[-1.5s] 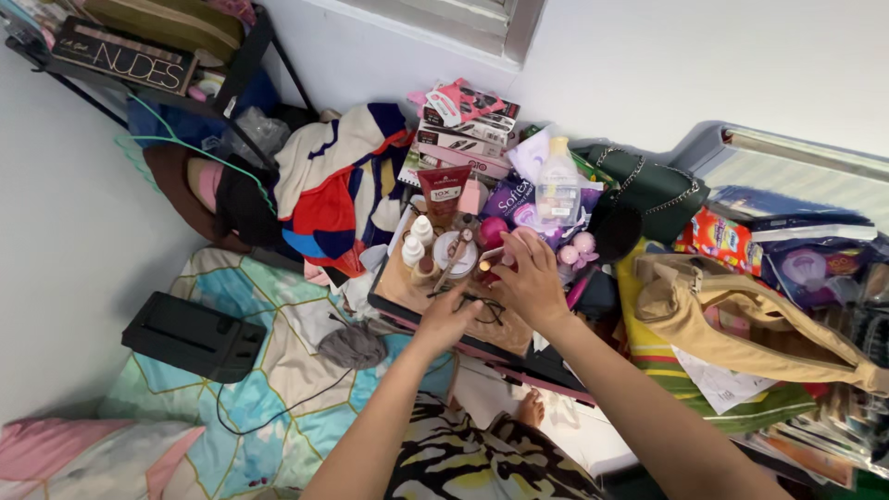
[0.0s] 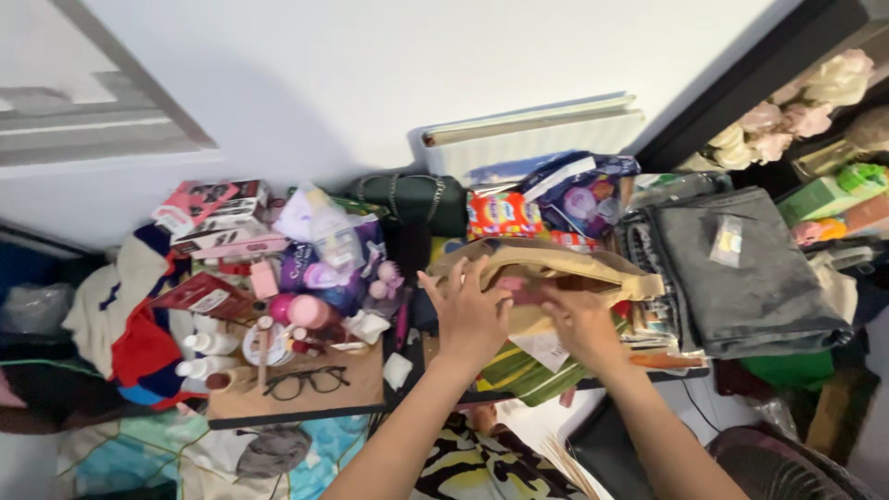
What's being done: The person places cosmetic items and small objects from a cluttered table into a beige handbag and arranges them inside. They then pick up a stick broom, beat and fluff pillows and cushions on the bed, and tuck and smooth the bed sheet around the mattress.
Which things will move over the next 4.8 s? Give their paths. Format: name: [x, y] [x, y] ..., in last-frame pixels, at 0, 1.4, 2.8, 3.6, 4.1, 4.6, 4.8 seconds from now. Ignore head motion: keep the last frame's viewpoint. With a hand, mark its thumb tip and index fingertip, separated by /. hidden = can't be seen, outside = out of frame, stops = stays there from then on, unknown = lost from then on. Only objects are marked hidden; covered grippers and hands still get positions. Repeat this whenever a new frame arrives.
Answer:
beige handbag: [545, 282] [544, 289] [544, 289] [537, 296] [530, 294] [535, 294] [540, 295]
lilac checked scrunchie: hidden [422, 276] [376, 294] stops
pink polka-dot tube: hidden hidden hidden [545, 311] [557, 298] [571, 281] [542, 267]
left hand: [506, 305]/[503, 302] [411, 285]/[405, 277] [415, 296]/[399, 273] [501, 332]/[501, 308] [512, 340]/[514, 304] [502, 292]/[509, 284] [531, 293]/[533, 271]
right hand: [546, 307]/[546, 292] [458, 275]/[450, 273] [483, 249]/[480, 237] [578, 322]/[571, 313] [545, 325]/[539, 303] [581, 288]/[577, 282] [567, 287]/[555, 285]

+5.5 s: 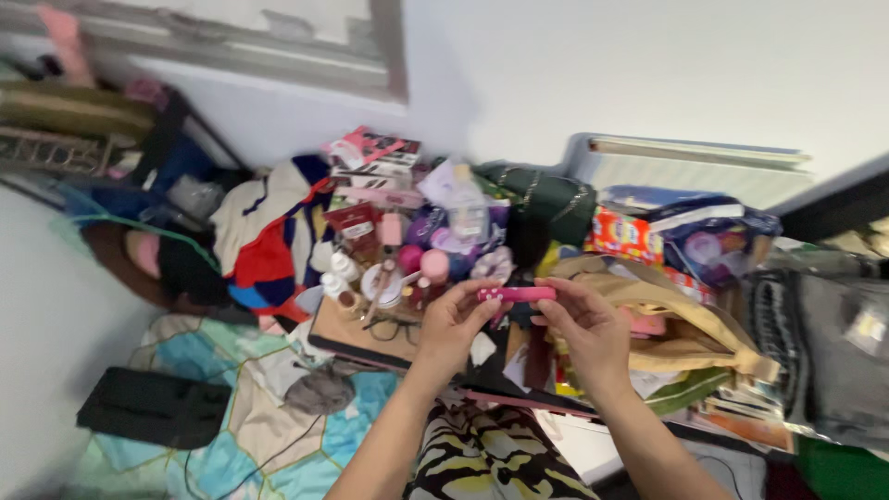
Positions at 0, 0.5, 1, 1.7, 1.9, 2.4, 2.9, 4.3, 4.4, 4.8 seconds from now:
beige handbag: [653, 322] [653, 322] [653, 322] [653, 322] [653, 322] [653, 322] [653, 322] [650, 321] [648, 323] [633, 319]
pink polka-dot tube: [515, 293] [423, 320] [390, 322] [437, 302] [433, 308] hidden hidden [436, 303] stops
left hand: [494, 303]/[499, 285] [401, 355]/[407, 347] [381, 331]/[379, 314] [396, 326]/[394, 316] [405, 332]/[396, 320] [408, 331]/[399, 317] [408, 330]/[398, 315] [628, 331]/[622, 323] [628, 331]/[621, 326] [599, 306]/[600, 301]
right hand: [545, 308]/[546, 285] [439, 329]/[443, 311] [418, 342]/[420, 324] [443, 303]/[443, 291] [436, 310]/[437, 303] [425, 313]/[428, 301] [425, 310]/[432, 300] [696, 349]/[696, 340] [685, 348]/[684, 335] [626, 338]/[621, 332]

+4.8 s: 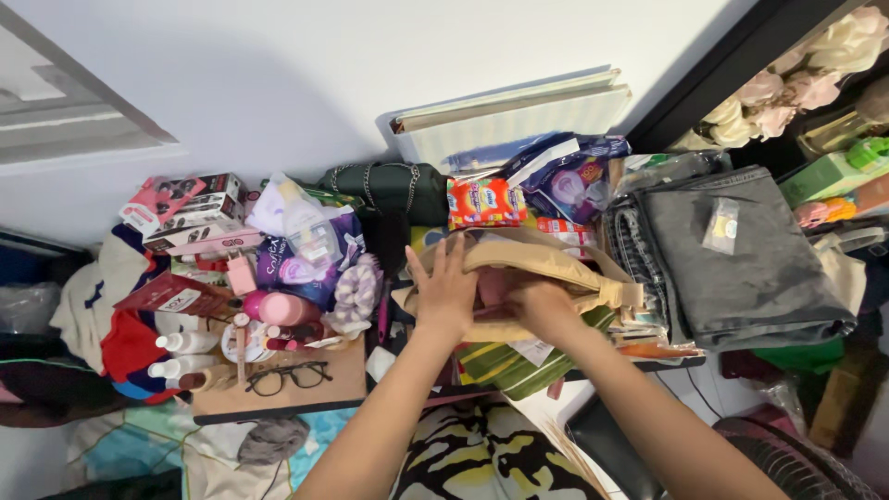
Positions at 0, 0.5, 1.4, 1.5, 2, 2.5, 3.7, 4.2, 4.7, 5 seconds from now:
beige handbag: [514, 285] [517, 279] [514, 288] [514, 288] [514, 288] [514, 288] [516, 287] [519, 274] [513, 266] [512, 268]
slim light pink pen: hidden hidden [337, 380] [325, 390] [329, 350] [328, 348] [314, 353] stops
pink wallet: [495, 286] [495, 286] [495, 286] [495, 286] [495, 286] [495, 286] [495, 286] [495, 286] [506, 272] [509, 262]
left hand: [468, 289]/[471, 282] [477, 305]/[488, 288] [321, 379]/[333, 368] [305, 392]/[318, 376] [288, 387]/[290, 375] [287, 388]/[288, 373] [477, 312]/[475, 303] [480, 275]/[482, 256] [477, 282]/[482, 260] [475, 284]/[482, 256]
right hand: [508, 309]/[504, 303] [492, 312]/[488, 301] [384, 381]/[381, 375] [377, 381]/[374, 381] [362, 349]/[363, 348] [365, 349]/[372, 342] [566, 295]/[561, 286] [551, 286]/[543, 242] [534, 278]/[522, 253] [525, 276]/[518, 258]

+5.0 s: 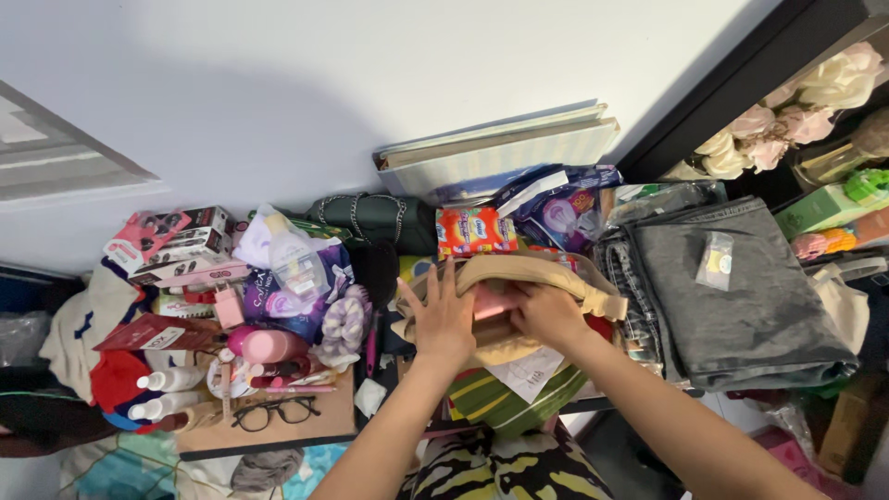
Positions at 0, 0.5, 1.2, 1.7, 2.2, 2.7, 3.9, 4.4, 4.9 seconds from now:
beige handbag: [500, 303] [493, 315] [507, 312] [507, 312] [507, 312] [507, 312] [525, 310] [521, 323] [511, 338]
pink wallet: [496, 299] [575, 279] [354, 370] [407, 408] [415, 402] [385, 386] hidden hidden hidden
left hand: [462, 321]/[469, 292] [480, 300]/[478, 281] [341, 370]/[344, 349] [375, 403]/[350, 367] [358, 412]/[343, 376] [370, 400]/[356, 369] [436, 327]/[443, 289] [470, 309]/[470, 304] [438, 316]/[435, 301]
right hand: [513, 312]/[506, 293] [607, 287]/[594, 280] [409, 376]/[415, 338] [423, 407]/[426, 418] [432, 402]/[436, 408] [403, 380]/[416, 386] [573, 325]/[576, 290] [491, 339]/[479, 314] [496, 383]/[491, 359]

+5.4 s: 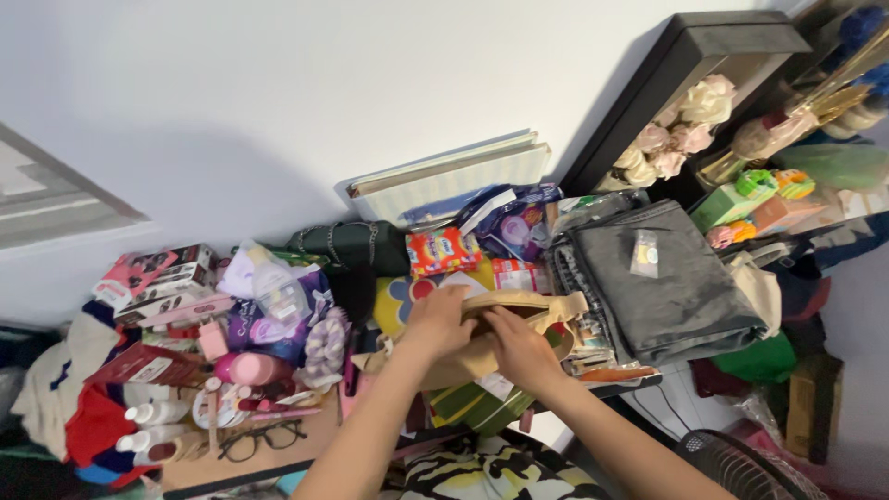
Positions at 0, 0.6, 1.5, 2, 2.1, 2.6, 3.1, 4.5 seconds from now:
beige handbag: [472, 337] [488, 341] [496, 331] [506, 333] [506, 335] [438, 342] [445, 332] [462, 344]
left hand: [472, 320]/[467, 288] [485, 285]/[473, 289] [403, 361]/[406, 347] [448, 362]/[438, 336] [438, 356]/[433, 340] [389, 339]/[366, 332] [436, 341]/[435, 324] [411, 340]/[410, 312]
right hand: [490, 338]/[488, 310] [513, 357]/[510, 345] [419, 348]/[425, 341] [442, 335]/[456, 337] [443, 334]/[455, 340] [488, 295]/[494, 299] [457, 314]/[473, 318] [557, 266]/[571, 276]

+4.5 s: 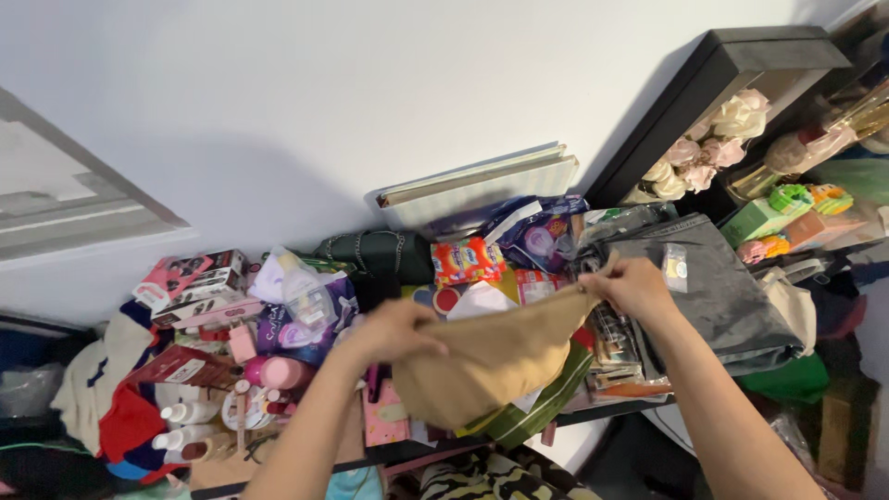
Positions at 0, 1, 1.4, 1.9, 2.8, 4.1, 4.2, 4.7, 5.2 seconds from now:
beige handbag: [489, 354] [474, 305] [474, 305] [452, 304] [452, 304] hidden hidden hidden hidden
left hand: [440, 349]/[438, 322] [466, 320]/[444, 284] [467, 320]/[444, 286] [379, 357]/[366, 333] outside outside outside outside outside
right hand: [585, 279]/[599, 289] [481, 318]/[486, 280] [480, 317]/[484, 282] [454, 299]/[453, 271] outside outside/[296, 495] outside/[298, 493] outside outside

